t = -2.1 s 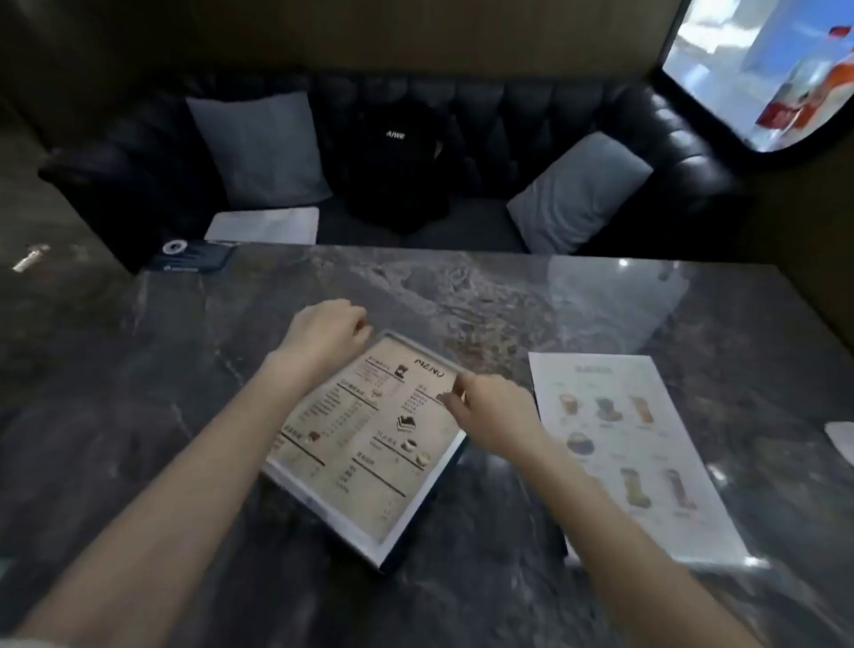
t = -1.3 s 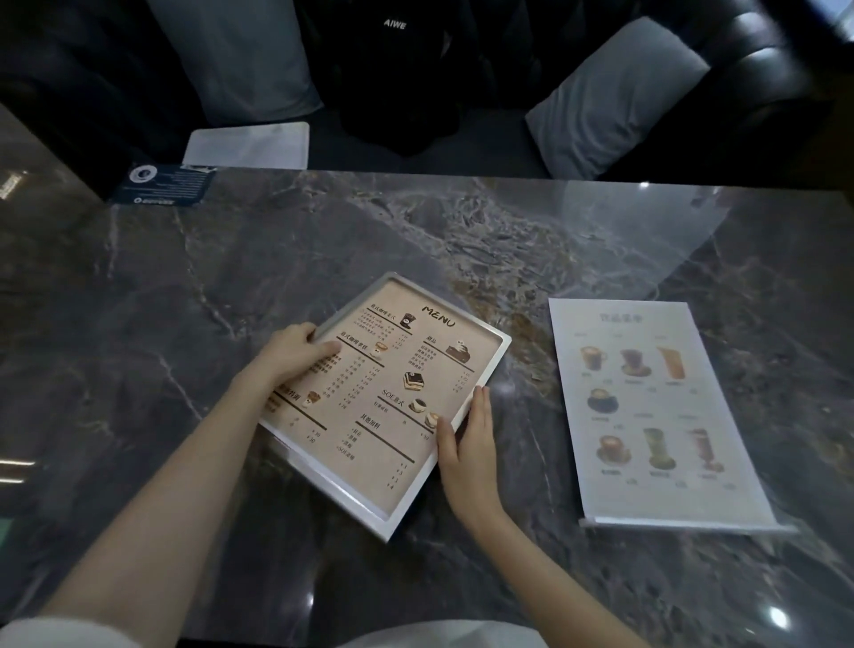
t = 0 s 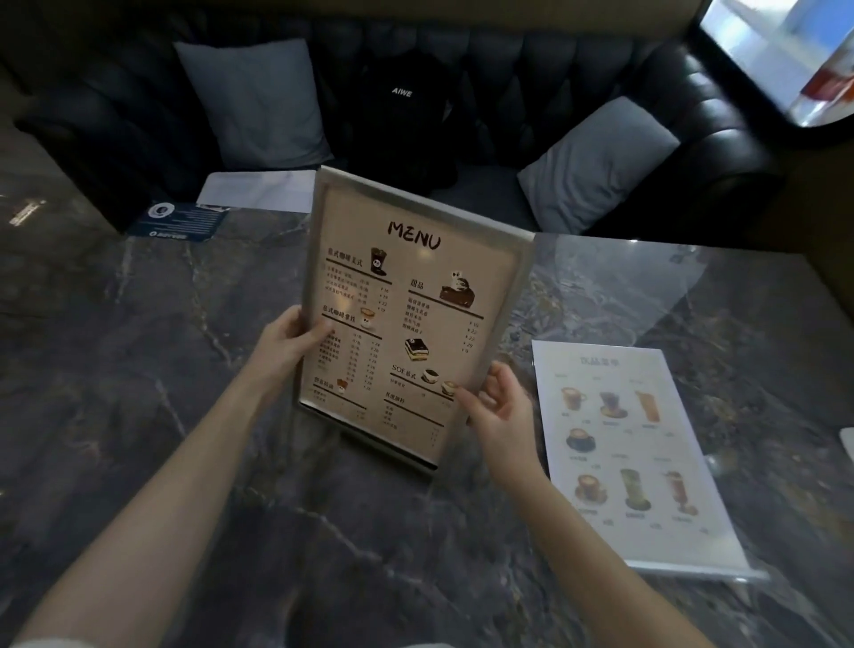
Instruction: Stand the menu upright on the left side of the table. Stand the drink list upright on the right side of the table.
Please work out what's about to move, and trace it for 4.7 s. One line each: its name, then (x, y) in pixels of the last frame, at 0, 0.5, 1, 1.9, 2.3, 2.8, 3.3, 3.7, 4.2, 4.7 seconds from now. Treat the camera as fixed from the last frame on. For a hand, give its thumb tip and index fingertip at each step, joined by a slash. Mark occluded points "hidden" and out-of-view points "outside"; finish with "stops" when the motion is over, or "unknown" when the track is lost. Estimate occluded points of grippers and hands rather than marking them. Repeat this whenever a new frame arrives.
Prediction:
brown framed menu stand: (400, 321) (384, 342) (380, 348) stops
white acrylic drink list stand: (626, 452) (626, 452) (626, 452) (626, 452) (626, 452) (630, 452) (656, 456) (737, 410) outside outside
left hand: (334, 322)/(335, 315) (320, 345)/(323, 329) (317, 352)/(322, 335) (472, 437)/(444, 381) (581, 480)/(544, 440) (586, 488)/(550, 471) (593, 490)/(579, 491) (656, 451)/(637, 442) (841, 407)/(806, 384) outside
right hand: (455, 390)/(463, 370) (449, 409)/(451, 386) (442, 420)/(440, 401) (635, 456)/(630, 439) (726, 519)/(727, 486) (717, 527)/(706, 501) (723, 529)/(736, 516) (797, 501)/(794, 479) outside outside

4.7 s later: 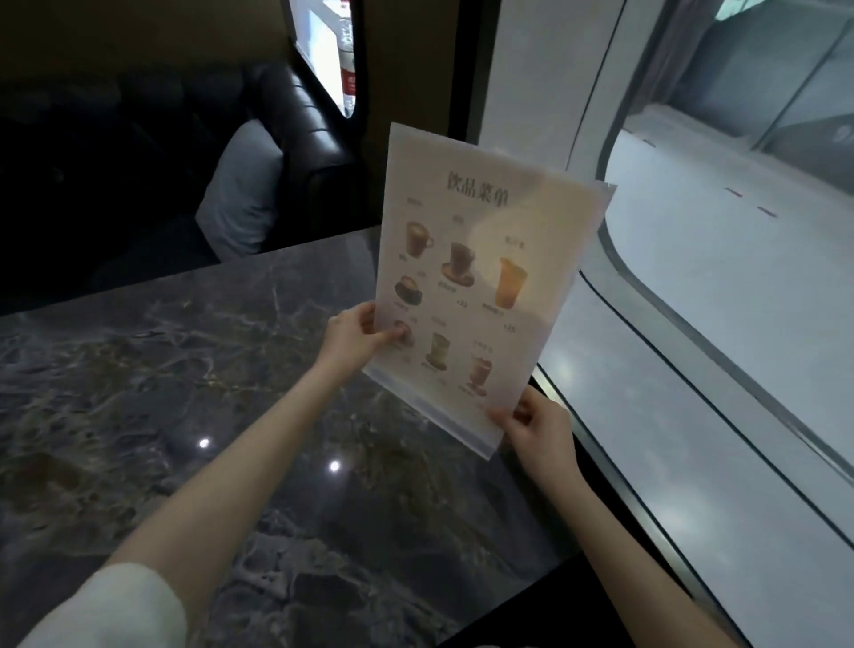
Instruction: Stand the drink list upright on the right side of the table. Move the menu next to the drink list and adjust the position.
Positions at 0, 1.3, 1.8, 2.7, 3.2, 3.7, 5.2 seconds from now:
white acrylic drink list stand: (460, 294) (494, 321) (493, 320) (515, 325) stops
left hand: (405, 330)/(388, 304) (462, 332)/(448, 304) (458, 328)/(446, 304) (153, 474)/(145, 456) outside outside outside
right hand: (490, 407)/(489, 387) (508, 433)/(510, 435) (506, 429)/(516, 434) (285, 458)/(283, 423) outside outside outside

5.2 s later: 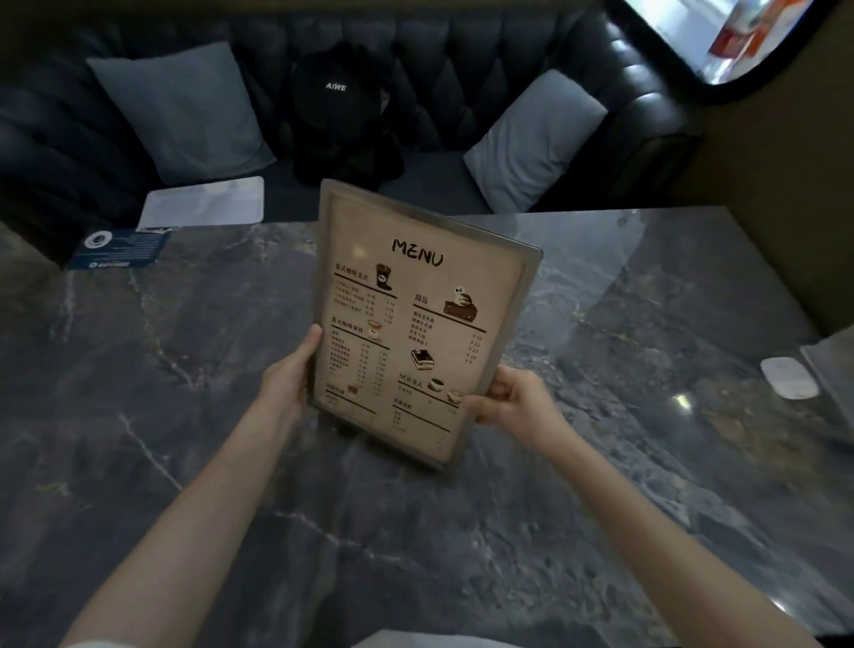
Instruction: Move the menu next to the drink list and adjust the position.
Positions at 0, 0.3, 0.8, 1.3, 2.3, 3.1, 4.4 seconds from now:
brown framed menu stand: (407, 330) (517, 300) (729, 249) (838, 217) (819, 237) (820, 238) outside
left hand: (324, 327)/(335, 342) (433, 285)/(425, 308) (627, 233)/(618, 255) (745, 192)/(731, 212) (744, 209)/(743, 225) (751, 219)/(718, 224) (762, 290)/(773, 305)
right hand: (466, 403)/(458, 380) (577, 379)/(569, 351) (797, 330)/(793, 304) outside (839, 307)/(832, 296) (846, 303)/(838, 299) outside

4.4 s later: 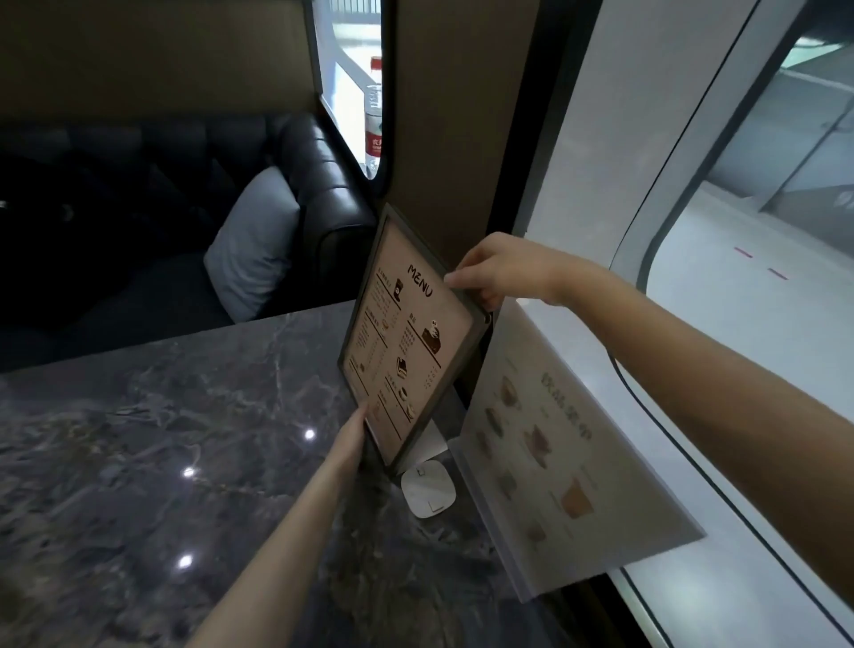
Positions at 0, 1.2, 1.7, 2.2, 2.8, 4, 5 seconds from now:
brown framed menu stand: (404, 345) (411, 321) (435, 316) (439, 320) (447, 320) (448, 334) (448, 334)
left hand: (372, 399)/(393, 410) (372, 387)/(398, 386) (397, 378)/(422, 378) (408, 386)/(430, 383) (417, 387)/(435, 388) (455, 455)/(459, 453) (503, 538)/(486, 492)
right hand: (439, 277)/(446, 291) (443, 267)/(442, 267) (468, 258)/(472, 260) (483, 275)/(491, 284) (497, 275)/(503, 287) (540, 291)/(537, 297) (578, 343)/(566, 352)

